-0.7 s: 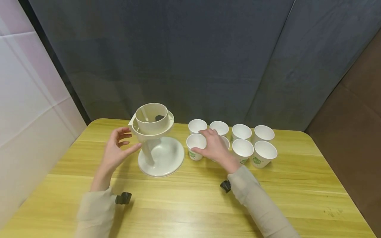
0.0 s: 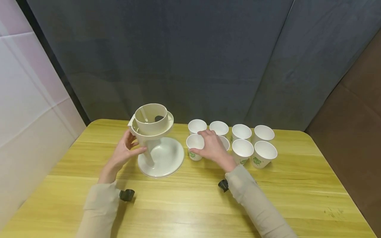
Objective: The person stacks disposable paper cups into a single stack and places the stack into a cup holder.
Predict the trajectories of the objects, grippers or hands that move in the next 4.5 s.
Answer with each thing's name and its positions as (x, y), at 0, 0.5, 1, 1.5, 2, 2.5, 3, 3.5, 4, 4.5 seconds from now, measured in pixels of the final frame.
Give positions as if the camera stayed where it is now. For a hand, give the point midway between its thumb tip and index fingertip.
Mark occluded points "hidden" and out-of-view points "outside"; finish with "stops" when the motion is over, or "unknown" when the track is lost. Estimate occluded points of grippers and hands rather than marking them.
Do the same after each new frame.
white paper cup: (195, 147) (194, 148) (192, 152) (193, 156) (194, 161) (197, 165) (203, 169) (207, 172) stops
left hand: (136, 137) (138, 138) (138, 139) (138, 140) (138, 140) (138, 140) (138, 142) (137, 145) (135, 150) (131, 171)
right hand: (186, 142) (185, 144) (184, 148) (184, 153) (185, 157) (188, 162) (193, 166) (197, 169) (198, 168) (208, 164)

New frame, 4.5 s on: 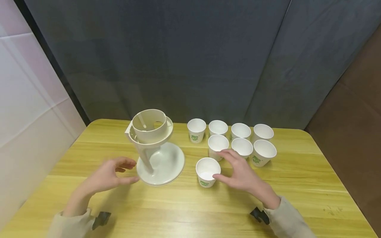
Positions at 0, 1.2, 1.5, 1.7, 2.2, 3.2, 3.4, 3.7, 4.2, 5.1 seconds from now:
white paper cup: (263, 152) (263, 152) (263, 152) (263, 152) (263, 152) (262, 152) (262, 152) (263, 153) (265, 155) (255, 159)
left hand: (130, 171) (188, 166) (195, 166) (197, 166) (200, 167) (201, 169) stops
right hand: (207, 164) (239, 156) (246, 153) (251, 149) (254, 147) (253, 147) (253, 146) (254, 147) (256, 148) (245, 154)

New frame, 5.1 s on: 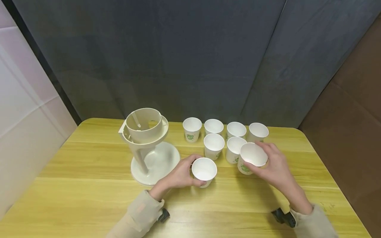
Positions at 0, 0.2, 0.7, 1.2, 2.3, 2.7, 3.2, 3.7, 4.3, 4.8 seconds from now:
white paper cup: (252, 158) (246, 157) (226, 152) (211, 155) (205, 169) stops
right hand: (241, 153) (235, 152) (214, 149) (199, 152) (193, 165) (193, 167) (194, 168) (206, 160) (227, 146) (229, 144)

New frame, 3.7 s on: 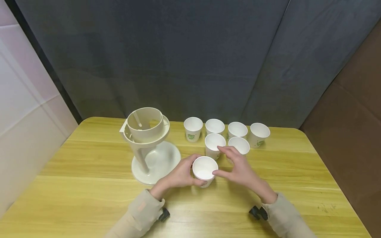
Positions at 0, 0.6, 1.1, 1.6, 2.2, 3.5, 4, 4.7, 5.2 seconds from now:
white paper cup: (239, 147) (239, 147) (239, 147) (238, 149) (238, 151) (234, 160) (227, 154) (208, 155) (203, 164)
right hand: (207, 160) (228, 146) (230, 144) (229, 146) (230, 146) (225, 157) (220, 151) (201, 154) (195, 161)

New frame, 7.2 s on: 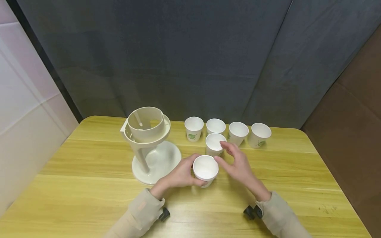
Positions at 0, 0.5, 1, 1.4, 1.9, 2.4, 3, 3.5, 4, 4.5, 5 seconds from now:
white paper cup: (215, 145) (215, 145) (215, 145) (216, 144) (217, 145) (223, 148) (227, 153) (230, 159) (235, 157) (229, 148) (212, 152)
right hand: (210, 150) (214, 144) (210, 142) (207, 142) (209, 143) (214, 146) (219, 151) (222, 157) (227, 155) (222, 146) (205, 152)

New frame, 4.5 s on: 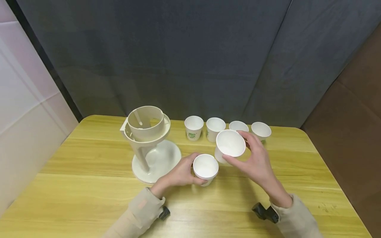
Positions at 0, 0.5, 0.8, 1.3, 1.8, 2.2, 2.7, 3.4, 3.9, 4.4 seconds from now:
white paper cup: (229, 147) (214, 151) (209, 158) (207, 162) (206, 166) stops
right hand: (222, 146) (205, 151) (201, 155) (198, 160) (197, 164) (197, 165) (200, 163) (222, 154) (234, 151) (243, 150)

